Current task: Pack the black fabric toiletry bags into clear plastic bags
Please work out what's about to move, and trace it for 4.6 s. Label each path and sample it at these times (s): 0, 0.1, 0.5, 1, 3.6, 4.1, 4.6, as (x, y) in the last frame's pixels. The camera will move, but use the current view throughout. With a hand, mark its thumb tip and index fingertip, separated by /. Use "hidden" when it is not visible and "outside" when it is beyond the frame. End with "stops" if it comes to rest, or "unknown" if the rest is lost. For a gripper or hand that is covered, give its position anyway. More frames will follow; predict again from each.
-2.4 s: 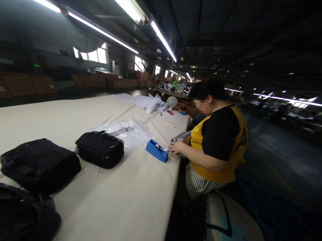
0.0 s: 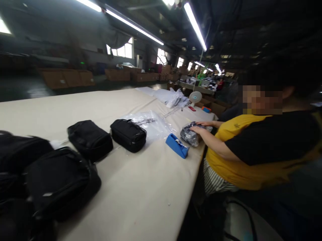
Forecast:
black fabric toiletry bag: (23, 221) (23, 221) (23, 221) (23, 221) hidden outside outside

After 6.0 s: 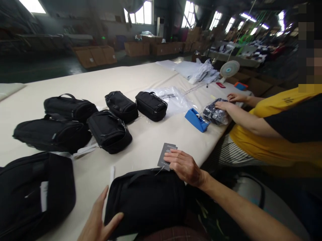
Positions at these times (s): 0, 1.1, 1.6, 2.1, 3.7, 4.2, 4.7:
black fabric toiletry bag: (146, 202) (165, 174) (161, 167) (152, 184) (164, 161) stops
black fabric toiletry bag: (151, 106) (151, 106) (151, 106) (151, 106) (147, 102) (126, 96) (125, 97)
black fabric toiletry bag: (121, 106) (121, 106) (121, 106) (121, 106) (121, 106) (106, 102) (103, 103)
black fabric toiletry bag: (110, 131) (110, 131) (110, 131) (110, 131) hidden hidden (79, 120)
right hand: (173, 166)/(167, 170) (171, 174)/(165, 170) (171, 150)/(166, 164) (175, 144)/(171, 160) (152, 110)/(155, 101) (129, 107)/(132, 98) (166, 108)/(166, 109)

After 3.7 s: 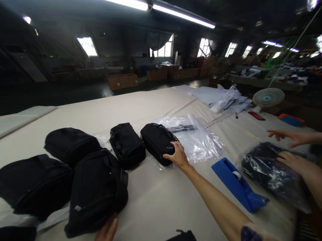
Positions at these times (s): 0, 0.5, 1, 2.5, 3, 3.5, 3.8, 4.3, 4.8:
black fabric toiletry bag: (182, 237) (182, 237) (182, 237) (182, 237) (182, 237) (182, 237) (182, 237) (182, 237) outside
clear plastic bag: (187, 137) (187, 137) (178, 141) outside outside (122, 185) (130, 172) (129, 204) (128, 225)
black fabric toiletry bag: (160, 143) (135, 131) stops
black fabric toiletry bag: (127, 145) (111, 138) stops
right hand: (165, 155)/(171, 142) (136, 147)/(142, 135) (185, 149)/(184, 150) outside/(147, 237) (156, 205)/(153, 200) (187, 143)/(186, 148) (191, 166)/(192, 163) (188, 211)/(192, 218) outside

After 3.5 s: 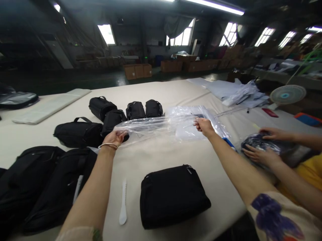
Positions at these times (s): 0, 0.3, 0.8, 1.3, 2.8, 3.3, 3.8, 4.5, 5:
black fabric toiletry bag: (174, 196) (174, 196) (174, 196) (183, 240) (175, 227) (173, 216) (169, 198) (180, 203) (181, 226)
clear plastic bag: (158, 129) (160, 126) (154, 151) (155, 157) (166, 196) (165, 200) (162, 210) (178, 227) outside
left hand: (120, 119)/(123, 124) (130, 135)/(131, 138) (142, 184)/(144, 189) (135, 193)/(136, 211) unknown
right hand: (196, 118)/(195, 122) (197, 136)/(198, 135) (190, 165)/(192, 170) (195, 183)/(196, 188) (208, 216)/(208, 217) unknown

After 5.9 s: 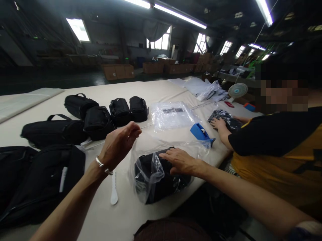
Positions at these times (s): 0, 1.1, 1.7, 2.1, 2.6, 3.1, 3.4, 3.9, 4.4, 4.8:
black fabric toiletry bag: (161, 175) (159, 159) (156, 148) (157, 151) (158, 148) (159, 146) (160, 142) (154, 145) (158, 145) (163, 146)
clear plastic bag: (164, 171) (159, 157) (153, 147) (154, 147) (156, 144) (158, 144) (160, 143) (145, 148) (159, 144) (165, 144)
left hand: (141, 131)/(138, 133) (135, 144)/(138, 145) (110, 145)/(110, 138) (145, 134)/(142, 137) (145, 132)/(142, 138) (142, 132)/(146, 131) (141, 149)/(143, 145) (104, 137)/(106, 133) (151, 159)/(142, 154) (125, 159)/(126, 155)
right hand: (172, 173)/(160, 155) (166, 138)/(164, 139) (166, 129)/(167, 130) (166, 131)/(160, 125) (188, 120)/(185, 122) (190, 126)/(189, 125) (194, 128)/(189, 128) (168, 141)/(165, 139) (165, 143)/(163, 136) (169, 142)/(167, 136)

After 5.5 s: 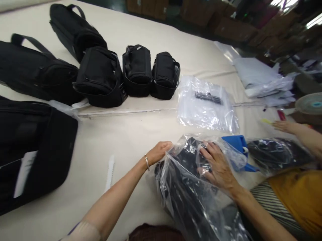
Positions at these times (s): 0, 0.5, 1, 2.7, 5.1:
black fabric toiletry bag: (199, 197) (201, 177) (201, 229) (171, 215) (178, 232)
clear plastic bag: (199, 191) (187, 177) (200, 220) (171, 213) outside
left hand: (175, 144)/(171, 154) (175, 141)/(175, 132) (204, 196)/(194, 203) (183, 189)/(177, 178) outside/(210, 236)
right hand: (197, 167)/(199, 148) (240, 157)/(257, 146) (246, 193)/(234, 193) (212, 201)/(205, 185) outside/(217, 230)

